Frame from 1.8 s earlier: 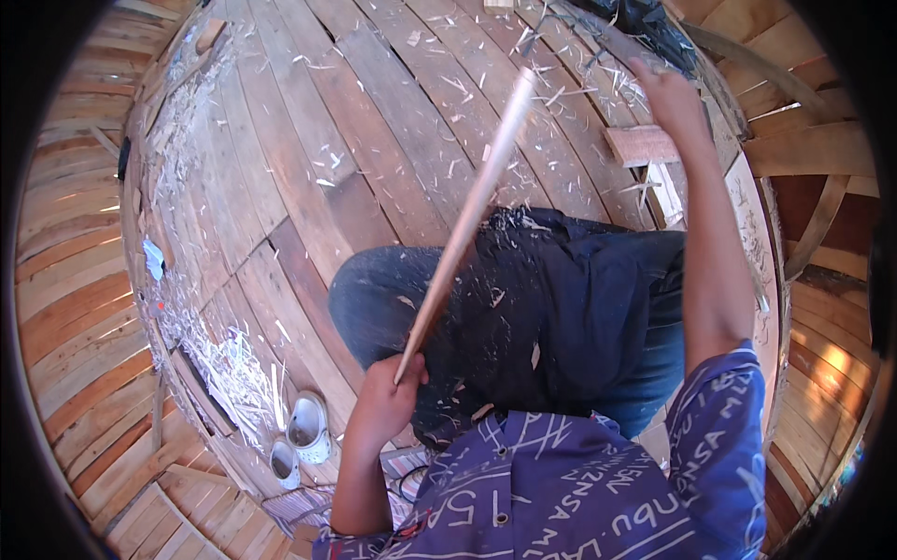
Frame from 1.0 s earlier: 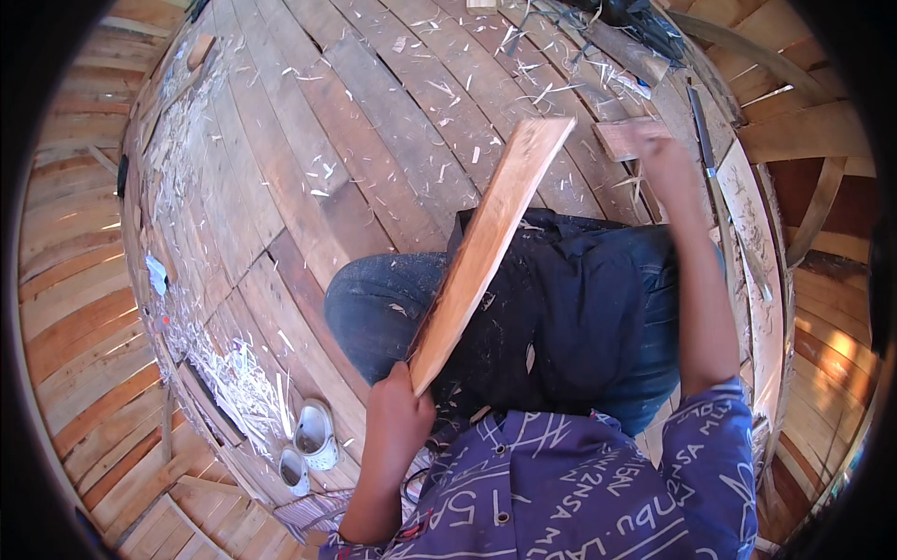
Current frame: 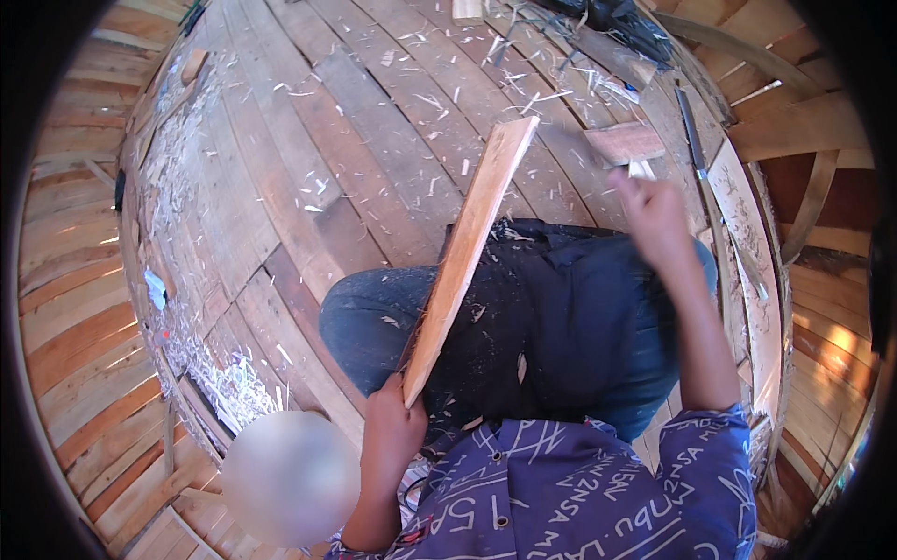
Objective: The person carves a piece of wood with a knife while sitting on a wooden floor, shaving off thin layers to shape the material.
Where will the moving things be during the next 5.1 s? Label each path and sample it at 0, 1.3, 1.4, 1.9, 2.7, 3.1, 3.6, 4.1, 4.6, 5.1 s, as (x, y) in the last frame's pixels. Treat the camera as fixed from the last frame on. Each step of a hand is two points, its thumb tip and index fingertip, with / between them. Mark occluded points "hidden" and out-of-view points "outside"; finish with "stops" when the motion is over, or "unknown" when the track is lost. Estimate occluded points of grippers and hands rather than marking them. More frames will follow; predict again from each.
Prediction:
tapered wooden plank: (467, 252) (475, 258) (479, 259) (435, 260) (434, 270) (450, 262) (451, 256) stops
curved-blade knife: (589, 158) (636, 154) (553, 239) (523, 159) (607, 119) (497, 267) (646, 132) (580, 146) (497, 285) (602, 190)
right hand: (610, 176)/(628, 207) (642, 166)/(662, 206) (568, 261)/(605, 265) (534, 174)/(582, 176) (614, 118)/(637, 147) (515, 280)/(563, 274) (651, 149)/(670, 179) (578, 139)/(603, 168) (514, 304)/(562, 294) (612, 200)/(635, 225)

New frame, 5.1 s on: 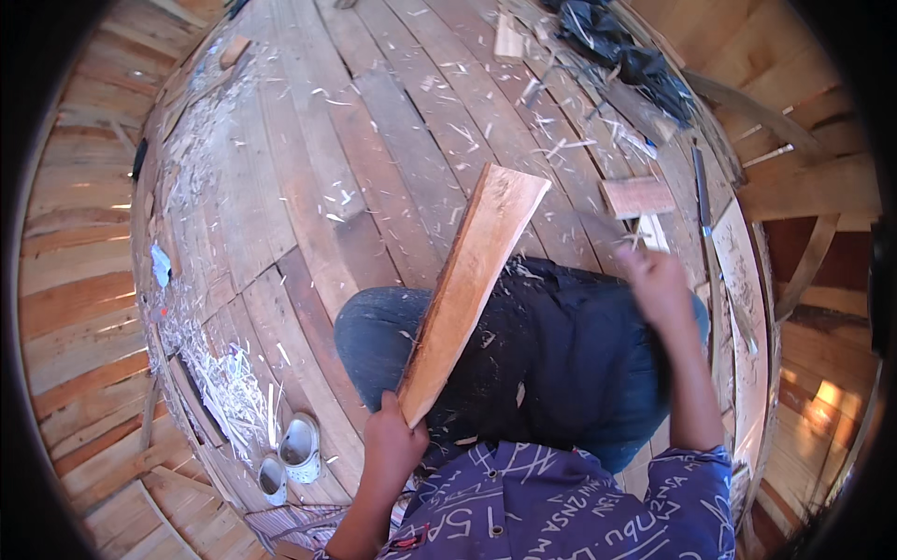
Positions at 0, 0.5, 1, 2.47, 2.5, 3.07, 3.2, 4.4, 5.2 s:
curved-blade knife: (611, 239) (555, 229) (492, 358) (514, 272) (553, 218) (532, 296) (498, 365) (499, 336) (586, 240)
right hand: (620, 250)/(638, 274) (565, 245)/(603, 259) (504, 370)/(548, 370) (548, 272)/(585, 281) (566, 237)/(600, 255) (549, 316)/(579, 338) (509, 381)/(553, 382) (508, 350)/(553, 345) (590, 262)/(606, 286)

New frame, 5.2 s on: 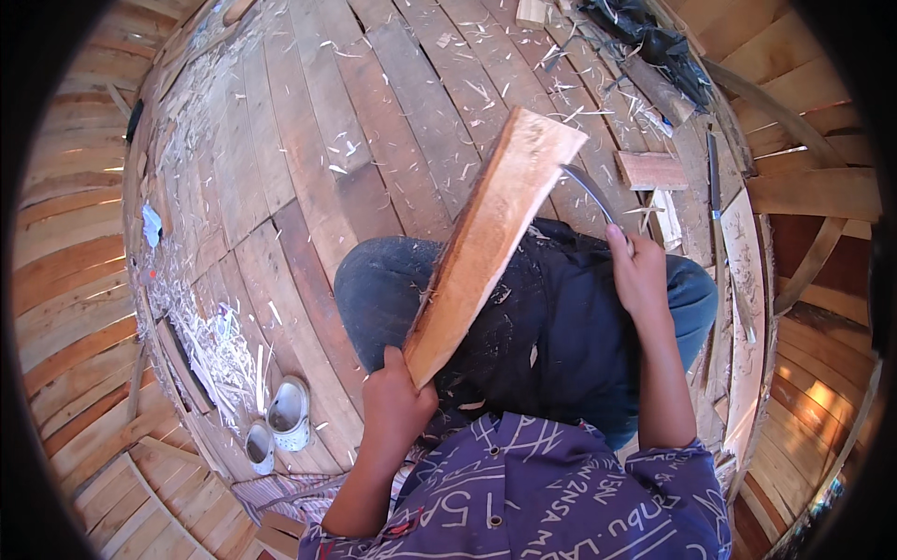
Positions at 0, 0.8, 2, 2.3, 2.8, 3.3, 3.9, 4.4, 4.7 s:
tapered wooden plank: (486, 241) (459, 238) (463, 238) (478, 235) (467, 238) (452, 240) (464, 244) (477, 243) (478, 245)
curved-blade knife: (600, 204) (519, 248) (503, 270) (661, 142) (622, 188) (570, 217) (493, 256) (474, 298) (479, 284)
left hand: (416, 377)/(401, 367) (427, 371)/(404, 361) (424, 373)/(403, 368) (423, 374)/(402, 367) (416, 369)/(400, 365) (399, 366)/(387, 375) (406, 355)/(393, 368) (416, 358)/(400, 359) (419, 358)/(405, 353)
right hand: (604, 226)/(616, 253) (527, 261)/(571, 254) (515, 288)/(565, 280) (660, 142)/(668, 174) (623, 220)/(649, 221) (594, 275)/(586, 257) (530, 294)/(525, 293) (519, 325)/(517, 319) (531, 295)/(533, 295)

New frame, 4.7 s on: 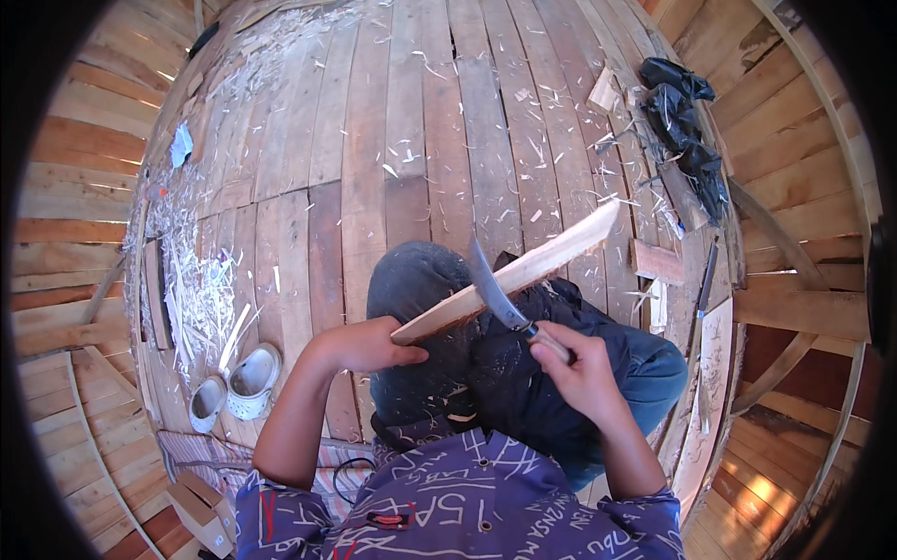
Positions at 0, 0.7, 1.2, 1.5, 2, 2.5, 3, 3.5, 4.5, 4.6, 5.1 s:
tapered wooden plank: (510, 279) (518, 286) (520, 286) (521, 288) (527, 293) (526, 300) (528, 303) (527, 307) (528, 295) stops
curved-blade knife: (506, 309) (579, 265) (553, 286) (576, 277) (566, 301) (608, 312) (522, 360) (523, 356) (592, 323) (597, 325) (561, 331)
left hand: (430, 359)/(409, 353) (429, 360)/(401, 360) (432, 363)/(405, 367) (433, 363)/(410, 367) (434, 367)/(413, 366) (427, 369)/(410, 359) stops
right hand: (549, 331)/(546, 332) (559, 328)/(558, 315) (560, 336)/(562, 321) (569, 332)/(570, 320) (578, 351)/(580, 336) (610, 363)/(614, 342) (562, 379)/(557, 375) (557, 383)/(552, 373) (584, 370)/(590, 346) (596, 371)/(600, 347) (576, 372)/(566, 363)

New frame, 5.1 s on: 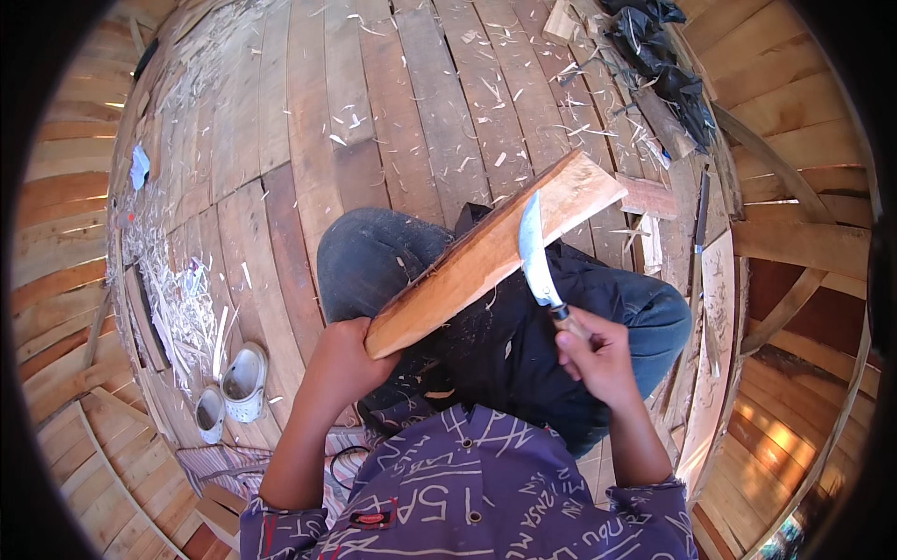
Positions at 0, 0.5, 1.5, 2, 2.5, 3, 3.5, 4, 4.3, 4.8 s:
curved-blade knife: (541, 284) (534, 285) (530, 286) (522, 290) (567, 266) (580, 260) (521, 294) (514, 303) (517, 301) (486, 319)
right hand: (563, 329)/(552, 319) (554, 337)/(548, 312) (554, 333)/(547, 314) (542, 342)/(536, 320) (574, 311)/(558, 300) (579, 309)/(570, 310) (545, 337)/(529, 326) (535, 351)/(529, 334) (550, 339)/(527, 343) (520, 351)/(502, 350)

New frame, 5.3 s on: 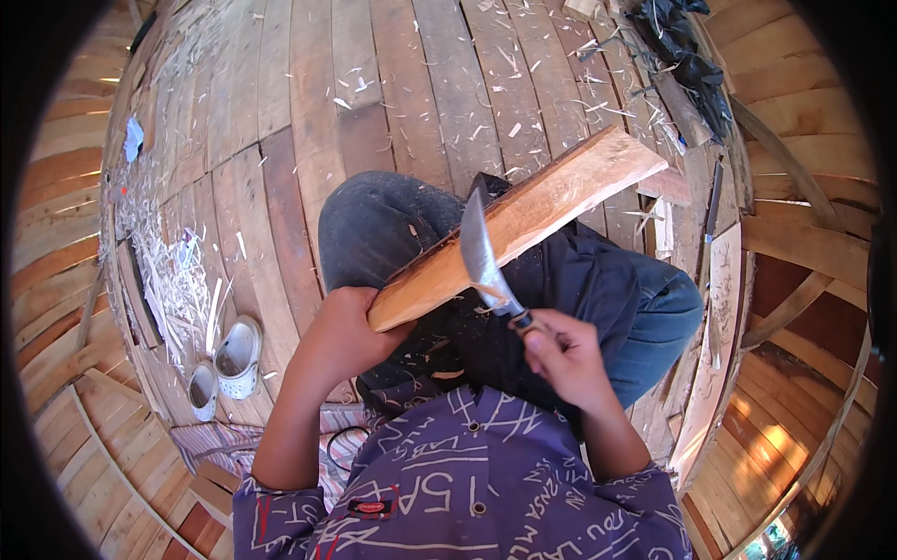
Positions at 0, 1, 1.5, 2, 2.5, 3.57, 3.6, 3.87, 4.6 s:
tapered wooden plank: (517, 225) (514, 221) (514, 220) (513, 223) (515, 227) (447, 114) (422, 99) (164, 67) (385, 60)
curved-blade knife: (496, 291) (557, 253) (554, 251) (504, 278) (491, 293) (615, 251) (614, 254) (598, 265) (622, 262)
left hand: (409, 323)/(389, 318) (412, 325)/(390, 319) (411, 324)/(390, 315) (409, 325)/(390, 311) (408, 329)/(389, 317) (444, 306)/(432, 308) (440, 302)/(428, 304) (374, 271)/(358, 287) (411, 291)/(381, 299)
right hand: (535, 326)/(518, 320) (555, 313)/(546, 295) (554, 312)/(544, 291) (540, 319)/(532, 302) (523, 337)/(517, 321) (603, 311)/(596, 296) (603, 313)/(596, 298) (590, 320)/(586, 307) (600, 308)/(610, 304)

